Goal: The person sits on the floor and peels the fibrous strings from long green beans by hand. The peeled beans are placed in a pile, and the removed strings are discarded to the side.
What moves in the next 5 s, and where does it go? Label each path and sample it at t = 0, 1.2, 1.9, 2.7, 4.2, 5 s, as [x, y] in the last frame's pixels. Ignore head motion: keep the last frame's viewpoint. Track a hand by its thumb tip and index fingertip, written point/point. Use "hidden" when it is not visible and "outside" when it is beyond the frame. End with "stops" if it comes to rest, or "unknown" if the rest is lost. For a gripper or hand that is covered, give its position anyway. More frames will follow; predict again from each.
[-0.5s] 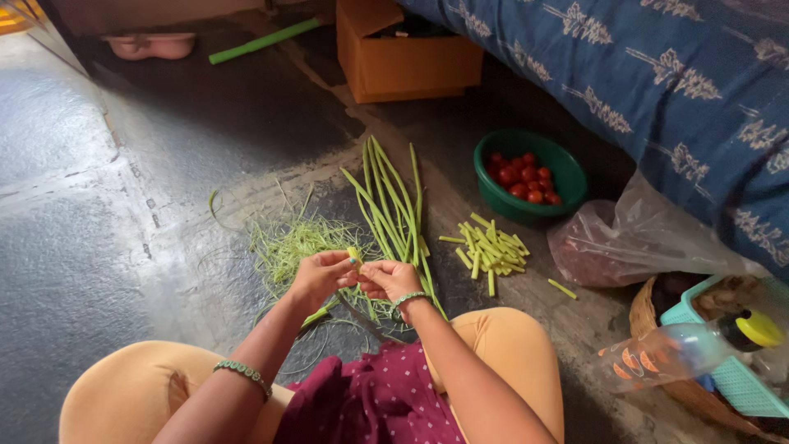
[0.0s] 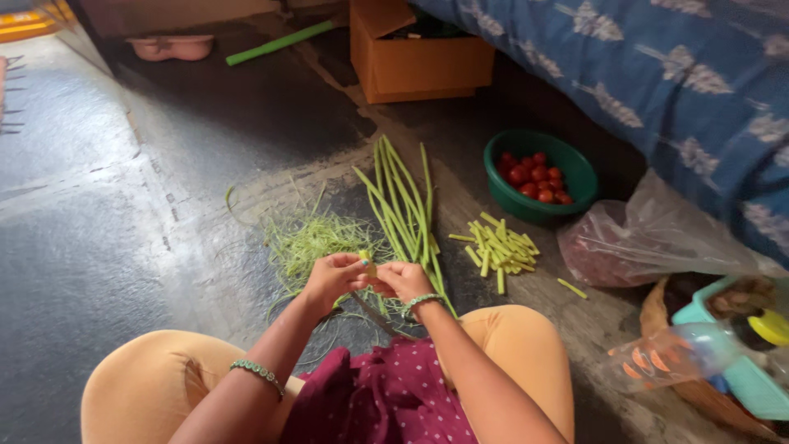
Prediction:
short green bean piece: [366, 260] [366, 257] [369, 258] [372, 265] [382, 273] [366, 257]
left hand: [364, 261]/[366, 262] [365, 259]/[368, 262] [366, 258]/[371, 260] [370, 265]/[376, 259] [379, 276]/[386, 267] [365, 259]/[373, 254]
right hand: [381, 268]/[374, 271] [377, 262]/[376, 256] [380, 263]/[380, 257] [383, 257]/[388, 254] [408, 242]/[411, 243] [387, 256]/[382, 251]

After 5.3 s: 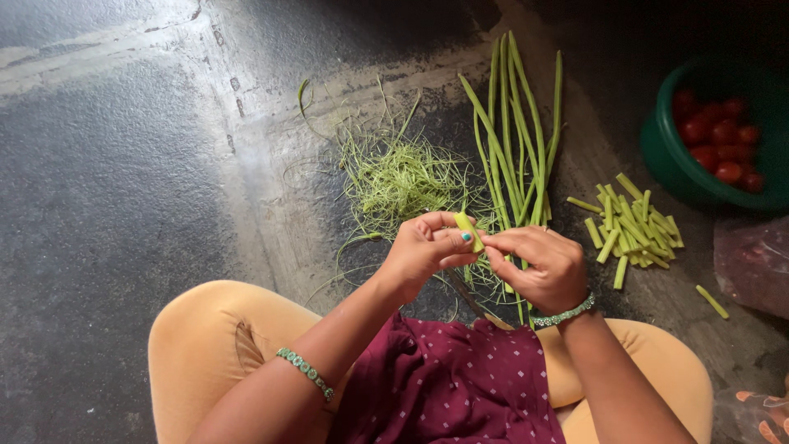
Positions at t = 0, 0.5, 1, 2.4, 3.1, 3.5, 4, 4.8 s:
short green bean piece: [469, 232] [469, 233] [470, 234] [480, 256] [475, 238] [478, 237] [483, 239] [479, 230]
left hand: [467, 235]/[471, 225] [467, 236]/[475, 223] [470, 238]/[475, 224] [479, 258]/[493, 245] [471, 235]/[486, 226] [474, 238]/[497, 222] [470, 238]/[487, 223] [468, 232]/[474, 223]
right hand: [489, 247]/[489, 238] [488, 245]/[488, 238] [488, 249]/[492, 245] [585, 196]/[583, 202] [565, 203]/[566, 201] [549, 214]/[541, 222] [501, 239]/[500, 206] [493, 236]/[493, 225]

